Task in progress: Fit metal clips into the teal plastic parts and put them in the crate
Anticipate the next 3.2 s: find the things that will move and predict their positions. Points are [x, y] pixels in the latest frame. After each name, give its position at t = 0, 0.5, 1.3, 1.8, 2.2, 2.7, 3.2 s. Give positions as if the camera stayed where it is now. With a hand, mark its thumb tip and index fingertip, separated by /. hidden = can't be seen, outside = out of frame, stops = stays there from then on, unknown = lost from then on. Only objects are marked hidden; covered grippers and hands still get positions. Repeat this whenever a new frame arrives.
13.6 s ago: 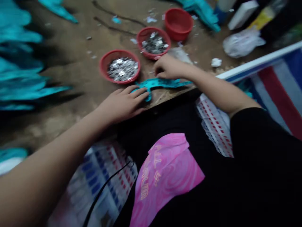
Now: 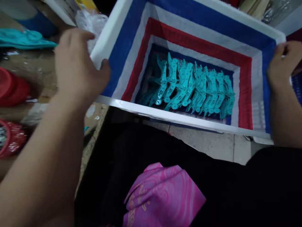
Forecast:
left hand: [113, 71]/[105, 40] [127, 75]/[127, 71] [133, 149]/[138, 147] [126, 146]/[133, 146] [125, 148]/[132, 147] stops
right hand: [278, 44]/[278, 49] [109, 72]/[119, 66] [154, 80]/[160, 77] [156, 83]/[163, 75] [153, 77]/[157, 68] [153, 78]/[158, 77] [156, 80]/[158, 79]

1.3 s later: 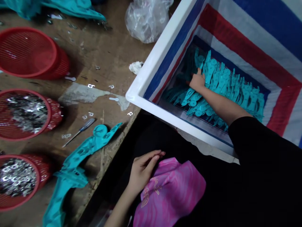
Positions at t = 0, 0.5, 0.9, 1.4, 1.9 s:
left hand: [159, 154]/[162, 153] [152, 150]/[155, 148] [151, 150]/[153, 148] stops
right hand: [184, 79]/[190, 76] [185, 81]/[193, 74] [184, 75]/[191, 66] [184, 75]/[188, 76] [185, 78]/[187, 78]

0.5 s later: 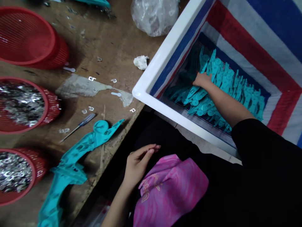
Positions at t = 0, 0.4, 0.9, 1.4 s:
right hand: [188, 80]/[196, 73] [188, 73]/[195, 64] [187, 73]/[191, 74] [187, 76]/[190, 76]

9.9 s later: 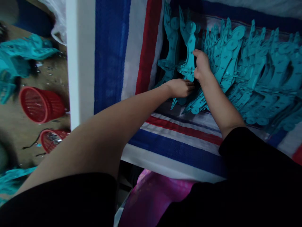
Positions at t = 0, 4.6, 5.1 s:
left hand: [188, 91]/[190, 94] [172, 65]/[179, 61] [173, 68]/[181, 67]

